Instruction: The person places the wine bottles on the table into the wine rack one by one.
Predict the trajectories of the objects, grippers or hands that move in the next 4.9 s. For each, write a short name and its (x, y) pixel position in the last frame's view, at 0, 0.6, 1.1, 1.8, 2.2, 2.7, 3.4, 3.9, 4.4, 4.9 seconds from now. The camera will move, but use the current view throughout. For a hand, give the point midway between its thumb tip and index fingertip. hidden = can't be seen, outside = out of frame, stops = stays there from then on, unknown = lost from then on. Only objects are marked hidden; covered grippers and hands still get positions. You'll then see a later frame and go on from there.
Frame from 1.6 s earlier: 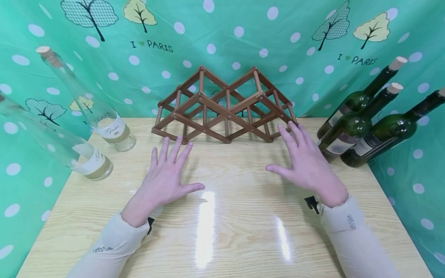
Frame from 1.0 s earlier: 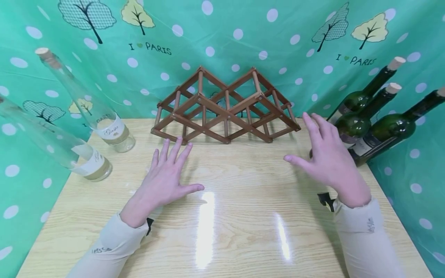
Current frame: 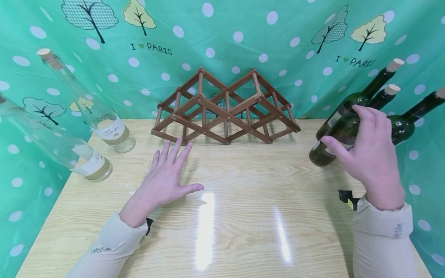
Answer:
green wine bottle with purple and white label: (348, 130) (348, 130) (348, 130) (349, 131) (348, 132) (345, 133) (336, 135) (321, 138) (304, 141) (287, 146)
right hand: (341, 121) (364, 117) (367, 113) (362, 111) (362, 112) (361, 113) (355, 113) (339, 118) (324, 121) (308, 127)

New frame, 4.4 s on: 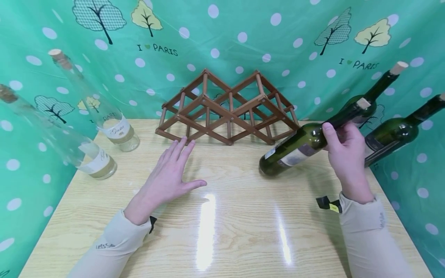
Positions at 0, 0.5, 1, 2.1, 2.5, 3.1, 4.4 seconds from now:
green wine bottle with purple and white label: (307, 141) (289, 146) (271, 150) (252, 156) (250, 158) (248, 159) (231, 160)
right hand: (327, 122) (310, 128) (294, 132) (275, 142) (273, 144) (271, 146) (263, 155)

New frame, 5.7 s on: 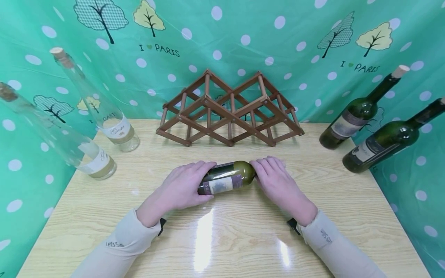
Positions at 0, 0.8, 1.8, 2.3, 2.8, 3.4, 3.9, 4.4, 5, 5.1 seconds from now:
green wine bottle with purple and white label: (234, 176) (238, 179) (245, 179) (262, 174) (280, 170) (297, 166) (304, 161) (304, 158) (302, 157) (301, 157)
left hand: (212, 182) (214, 183) (215, 176) (208, 171) (198, 171) (191, 171) unknown
right hand: (252, 170) (257, 176) (268, 182) (285, 182) (301, 181) (317, 180) (323, 180) (323, 180) (319, 180) (317, 180)

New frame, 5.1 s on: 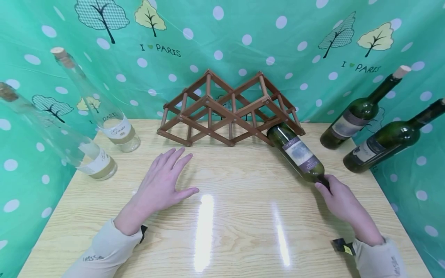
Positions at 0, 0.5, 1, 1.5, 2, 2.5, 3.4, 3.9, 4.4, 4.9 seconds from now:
green wine bottle with purple and white label: (302, 157) (296, 156) (291, 151) (287, 146) (286, 142) (283, 137) (280, 132) stops
right hand: (319, 180) (311, 180) (303, 178) (295, 172) (297, 164) (294, 158) (288, 149) (286, 146) stops

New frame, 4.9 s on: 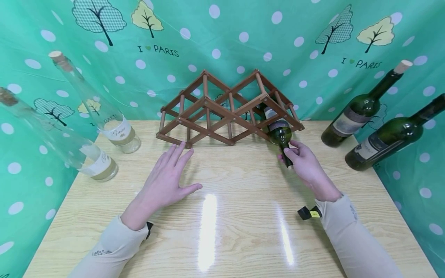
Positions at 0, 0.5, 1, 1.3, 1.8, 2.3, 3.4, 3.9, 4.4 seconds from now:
right hand: (289, 143) (300, 138) (329, 130) (359, 125) (400, 122) (427, 118) (402, 130) (398, 131) (396, 129)

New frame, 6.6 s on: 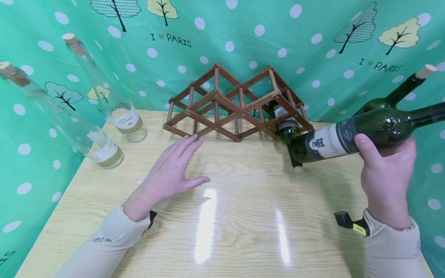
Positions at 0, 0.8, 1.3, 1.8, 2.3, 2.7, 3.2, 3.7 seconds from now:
green wine bottle with black and white label: (365, 131) (313, 137) (290, 138) (273, 140) (266, 144) (264, 145) (259, 147) (253, 146)
left hand: (202, 161) (216, 158) (229, 156) (237, 157) (237, 156) (236, 156) (230, 155) (223, 154)
right hand: (372, 126) (313, 131) (290, 133) (273, 138) (265, 142) (263, 144) (258, 148) (265, 157)

